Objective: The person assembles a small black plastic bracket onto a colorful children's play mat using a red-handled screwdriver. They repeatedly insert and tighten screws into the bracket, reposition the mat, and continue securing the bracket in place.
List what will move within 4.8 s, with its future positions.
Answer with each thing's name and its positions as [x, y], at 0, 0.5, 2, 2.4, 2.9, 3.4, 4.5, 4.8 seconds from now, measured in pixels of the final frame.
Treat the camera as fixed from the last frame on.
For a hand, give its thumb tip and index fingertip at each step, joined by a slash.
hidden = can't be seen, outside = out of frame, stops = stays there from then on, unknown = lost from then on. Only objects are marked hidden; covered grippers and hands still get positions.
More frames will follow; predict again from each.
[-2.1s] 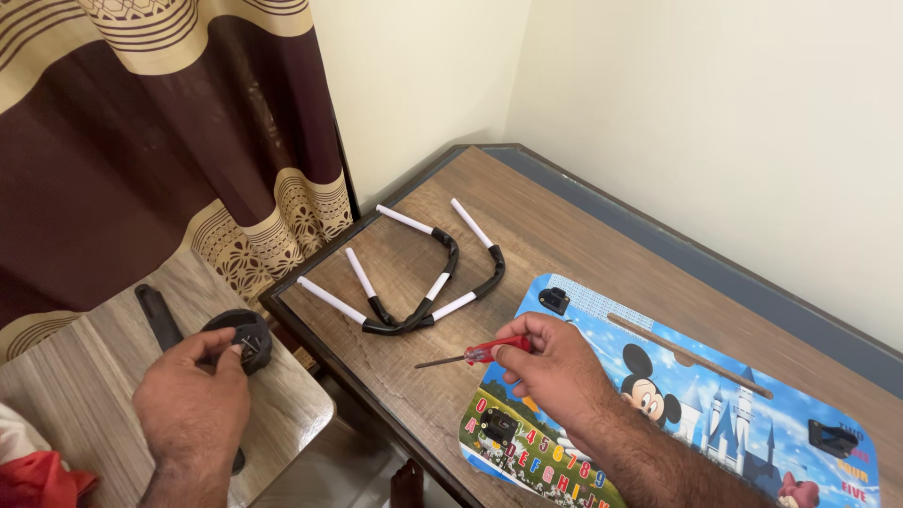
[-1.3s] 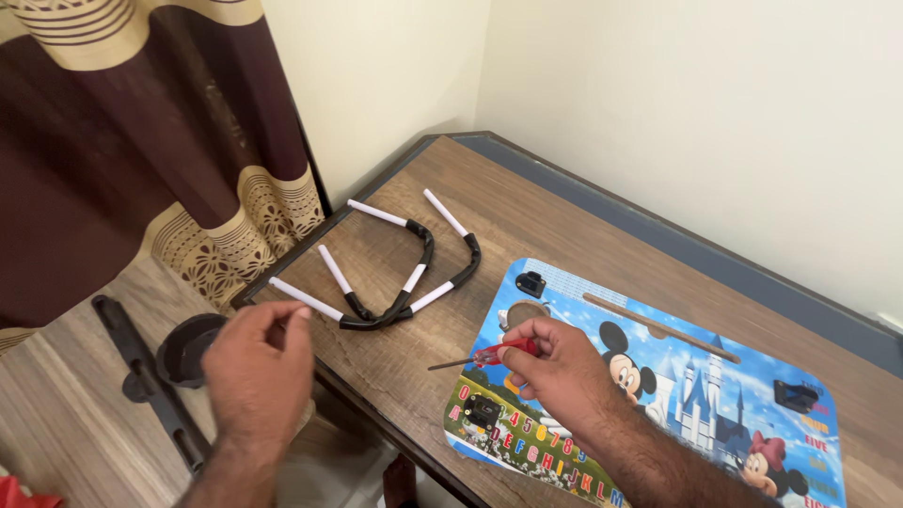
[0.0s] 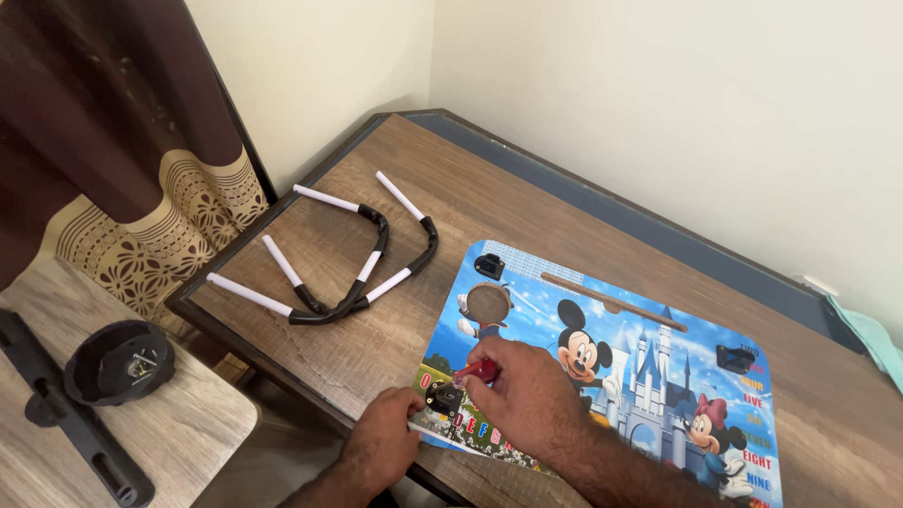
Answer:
red-handled screwdriver: [473, 375] [471, 373] [466, 372] [451, 380] [438, 390] [437, 392] [438, 382] [433, 388]
left hand: [416, 436]/[419, 407] [425, 433]/[425, 399] [413, 414]/[424, 401] [412, 417]/[420, 399] [422, 390]/[437, 385] [435, 401]/[454, 390] [436, 400]/[443, 389] [432, 410]/[442, 385]
right hand: [470, 385]/[474, 368] [463, 384]/[476, 374] [456, 387]/[477, 376] [436, 396]/[466, 383] [432, 415]/[455, 391] [431, 417]/[449, 395] [424, 405]/[454, 381] [426, 411]/[430, 386]

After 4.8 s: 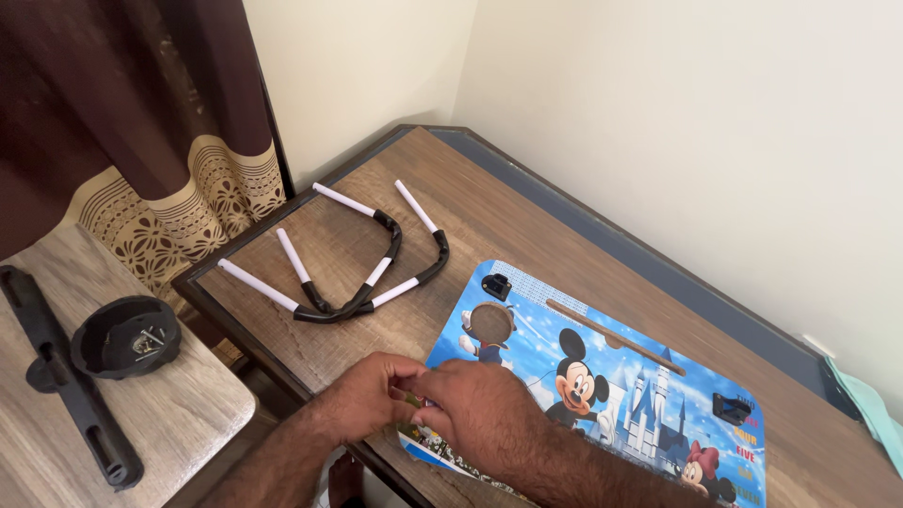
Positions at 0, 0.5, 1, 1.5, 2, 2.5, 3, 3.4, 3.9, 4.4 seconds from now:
red-handled screwdriver: [426, 402] [427, 397] [427, 391] [435, 394] [442, 396] [453, 386] [451, 395] stops
left hand: [420, 424]/[433, 400] [432, 418]/[436, 410] [432, 426]/[448, 399] [428, 417]/[438, 412] [432, 437]/[427, 416] [394, 422]/[404, 401] [395, 503]/[410, 420] [406, 499]/[408, 417] stops
right hand: [417, 425]/[424, 399] [422, 422]/[414, 418] [427, 403]/[438, 390] [442, 420]/[426, 416] [425, 412]/[459, 407] [447, 397]/[460, 385] [452, 399]/[466, 389] [455, 400]/[469, 392] stops

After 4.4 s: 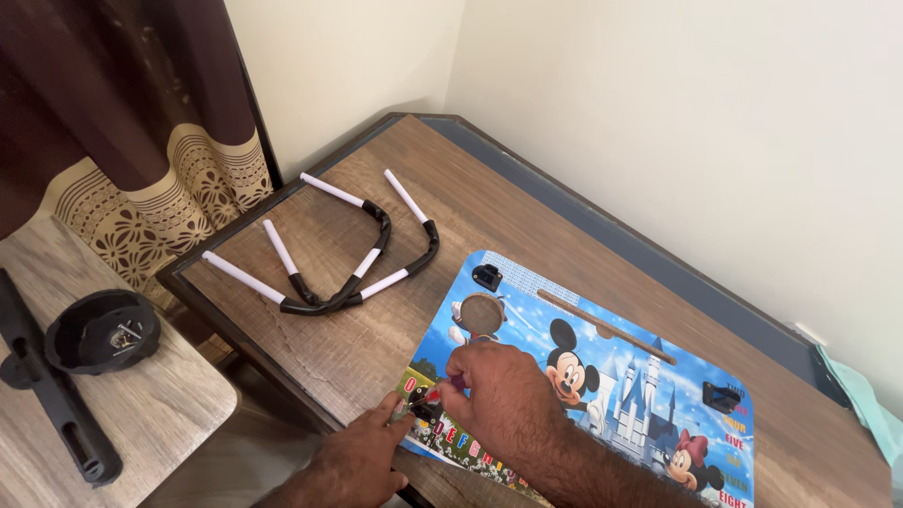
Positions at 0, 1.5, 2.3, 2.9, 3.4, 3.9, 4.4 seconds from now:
red-handled screwdriver: [439, 394] [431, 388] [426, 392] [421, 395] [417, 398] stops
left hand: [400, 487]/[405, 415] [401, 493]/[407, 419] [418, 428]/[438, 406] [424, 421]/[418, 398] [401, 411]/[421, 388] [415, 420]/[413, 404] [413, 419]/[432, 402]
right hand: [446, 393]/[461, 389] [424, 402]/[441, 392] [427, 420]/[410, 415] [411, 416]/[430, 399] [418, 424]/[411, 407] [405, 423]/[424, 390] [420, 415]/[391, 401]

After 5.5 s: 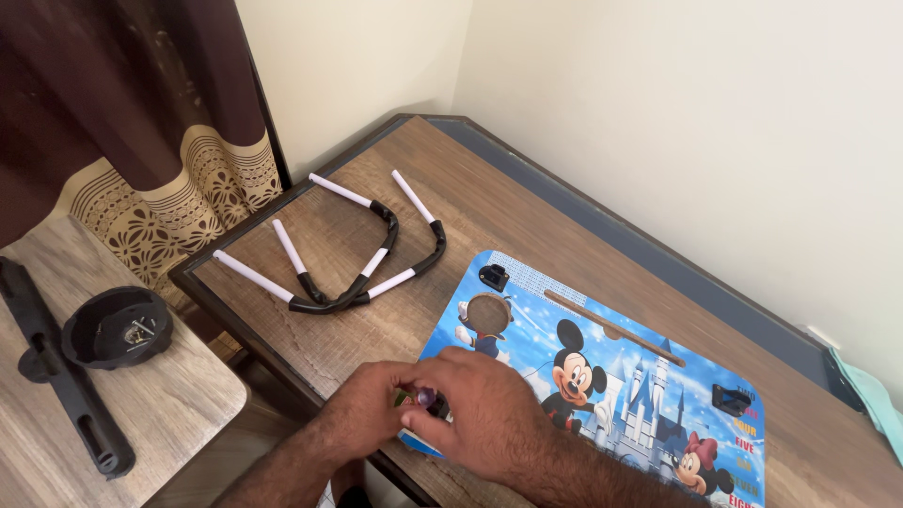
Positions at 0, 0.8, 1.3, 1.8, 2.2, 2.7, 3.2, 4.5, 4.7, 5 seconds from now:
left hand: [418, 418]/[435, 388] [424, 419]/[432, 401] [433, 413]/[439, 406] [424, 420]/[425, 402] [422, 415]/[431, 404] [428, 421]/[437, 403] [416, 418]/[427, 392] [412, 420]/[412, 406] stops
right hand: [411, 422]/[416, 388] [417, 419]/[420, 386] [437, 415]/[420, 403] [420, 418]/[433, 395] [425, 410]/[406, 379] [441, 410]/[428, 392] [435, 409]/[430, 388] [435, 400]/[425, 388] stops

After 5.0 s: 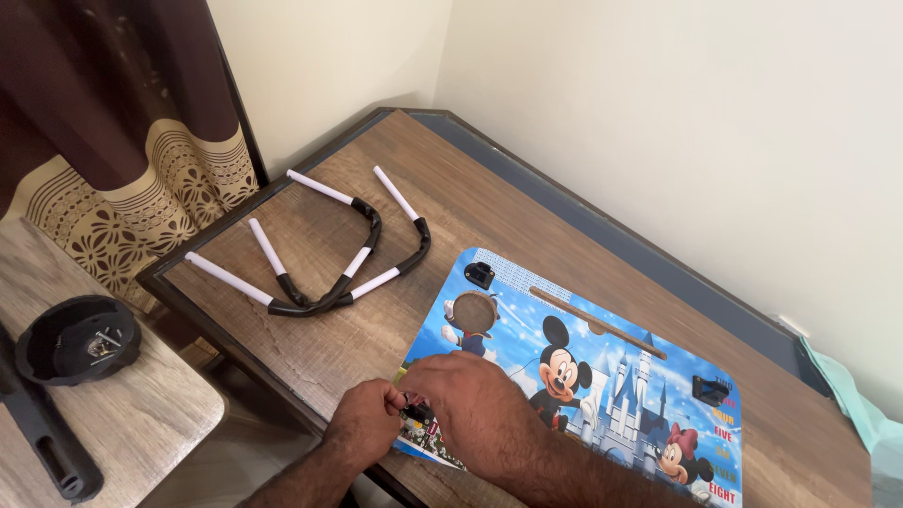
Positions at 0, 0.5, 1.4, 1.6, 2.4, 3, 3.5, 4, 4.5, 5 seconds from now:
red-handled screwdriver: [412, 399] [426, 367] [439, 323] [424, 315] [364, 322] [359, 327] [369, 329] [389, 313] [490, 357] [591, 438]
colorful Mickey Mouse board: [570, 397] [570, 397] [570, 397] [570, 397] [570, 397] [570, 397] [570, 397] [570, 397] [570, 397] [619, 407]
left hand: [397, 421]/[397, 408] [412, 409]/[400, 403] [361, 374]/[359, 370] [360, 360]/[361, 356] [125, 314]/[117, 301] [129, 339]/[108, 340] [135, 345]/[114, 343] [201, 316]/[175, 300] [377, 357]/[373, 332] [434, 432]/[449, 402]
right hand: [427, 401]/[404, 396] [439, 369]/[431, 344] [463, 318]/[463, 307] [461, 322]/[459, 314] [406, 323]/[403, 323] [397, 327]/[395, 326] [407, 328]/[403, 328] [426, 334]/[425, 335] [486, 411]/[485, 366] [582, 444]/[582, 452]

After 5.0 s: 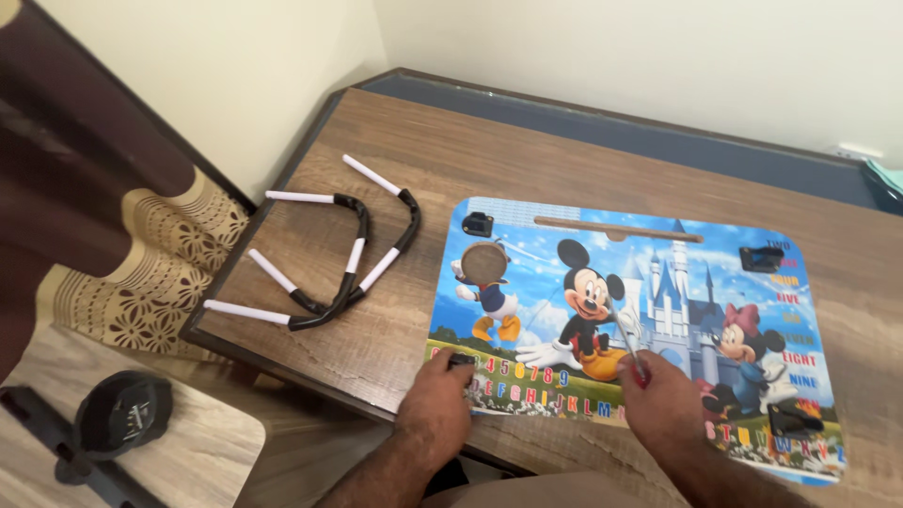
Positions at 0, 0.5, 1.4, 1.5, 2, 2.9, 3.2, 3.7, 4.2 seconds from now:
red-handled screwdriver: [631, 354] [697, 359] [712, 384] [716, 385] [694, 438] [648, 445] [612, 434] [594, 413] [539, 385]
colorful Mickey Mouse board: [626, 325] [624, 320] [609, 294] [616, 290] [641, 307] [632, 321] [620, 318] [606, 313] [580, 301]
left hand: [467, 401]/[474, 367] [485, 398]/[460, 375] [489, 344]/[457, 320] [488, 338]/[459, 316] [526, 302]/[512, 258] [552, 370]/[538, 352] [543, 381]/[532, 354] [524, 385]/[504, 360] [502, 399]/[490, 370]
right hand: [622, 363]/[627, 370] [709, 382]/[717, 363] [732, 407]/[729, 400] [734, 409]/[733, 402] [708, 462]/[711, 449] [660, 462]/[660, 465] [620, 454]/[620, 454] [594, 427]/[598, 430] [546, 405]/[546, 410]

